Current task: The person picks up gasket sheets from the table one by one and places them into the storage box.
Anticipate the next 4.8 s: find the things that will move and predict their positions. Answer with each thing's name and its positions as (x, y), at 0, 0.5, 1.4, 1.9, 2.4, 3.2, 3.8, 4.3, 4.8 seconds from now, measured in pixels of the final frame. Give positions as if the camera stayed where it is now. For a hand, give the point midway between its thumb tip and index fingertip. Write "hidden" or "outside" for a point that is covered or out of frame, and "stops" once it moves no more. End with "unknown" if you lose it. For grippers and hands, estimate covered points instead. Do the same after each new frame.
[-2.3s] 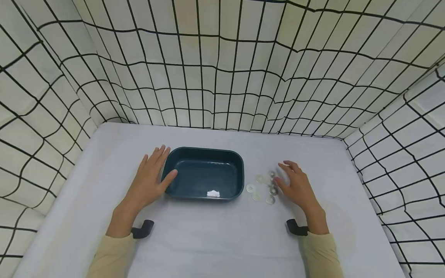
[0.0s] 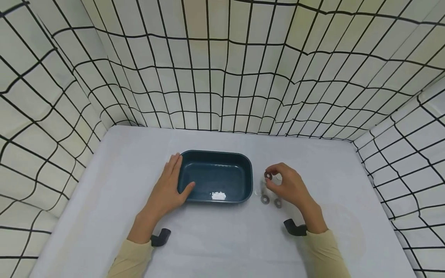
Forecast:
metal ring washer: (268, 176) (245, 170) (223, 175) (223, 170) stops
metal ring washer: (278, 203) (278, 203) (278, 203) (278, 203) (279, 204) (281, 204) (277, 205) (277, 204) (274, 192)
right hand: (258, 176) (236, 172) (218, 170) (241, 170) (262, 192) (269, 205) (270, 206) (268, 205) (263, 193)

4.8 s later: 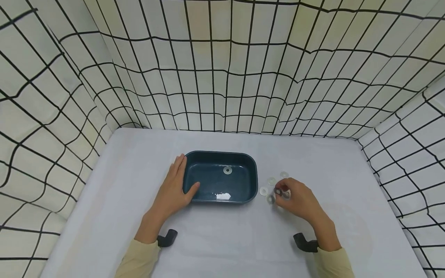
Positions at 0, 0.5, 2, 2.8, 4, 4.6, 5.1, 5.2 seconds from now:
metal ring washer: (278, 192) (263, 175) (226, 193) stops
metal ring washer: (270, 199) (270, 199) (270, 199) (270, 199) (270, 200) (270, 199) (269, 191) (268, 188)
right hand: (268, 193) (253, 176) (230, 170) (260, 196) (262, 202) (261, 200) (261, 191) (259, 189)

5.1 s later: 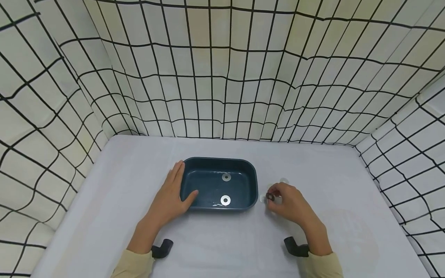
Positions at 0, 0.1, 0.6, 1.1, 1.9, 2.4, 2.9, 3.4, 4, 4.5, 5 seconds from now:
metal ring washer: (270, 197) (269, 194) (264, 184) (251, 171) (237, 178) (235, 179) stops
right hand: (261, 198) (260, 195) (254, 184) (242, 173) (227, 180) (226, 181) (225, 179) (236, 177) (262, 174) (271, 175) (276, 178)

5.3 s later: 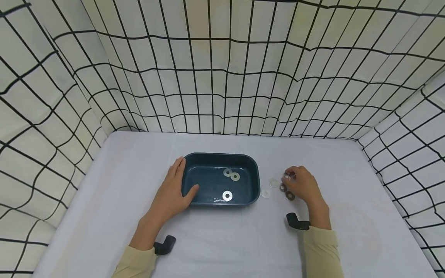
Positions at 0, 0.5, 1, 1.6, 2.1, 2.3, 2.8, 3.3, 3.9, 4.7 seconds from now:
right hand: (276, 175) (279, 178) (279, 184) (276, 188) (275, 188) (274, 188) (277, 182) (277, 182) (277, 180) (269, 174)

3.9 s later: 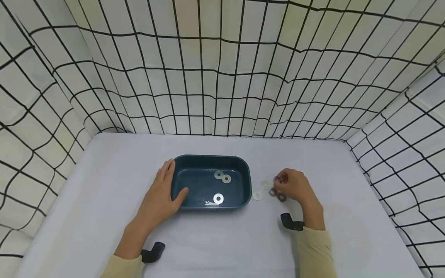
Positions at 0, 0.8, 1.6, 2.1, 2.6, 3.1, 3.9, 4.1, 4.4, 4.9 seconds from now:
metal ring washer: (277, 180) (271, 174) (259, 174) (253, 176) (247, 177) (245, 176) (235, 181) (230, 186) stops
right hand: (268, 181) (261, 176) (250, 176) (243, 177) (239, 178) (237, 179) (228, 183) (230, 181) (240, 176) (251, 175)

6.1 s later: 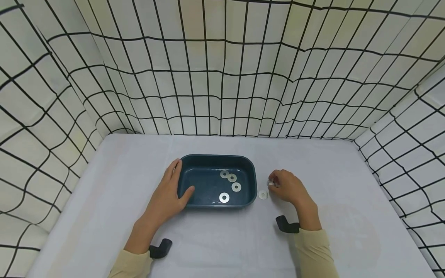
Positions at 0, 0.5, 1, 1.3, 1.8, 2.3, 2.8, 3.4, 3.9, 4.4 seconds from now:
metal ring washer: (270, 184) (271, 185) (269, 184) (268, 184) (268, 183) (268, 183) (264, 181) stops
right hand: (261, 183) (262, 184) (260, 188) (260, 188) (259, 186) (257, 185) (256, 181) (252, 179) stops

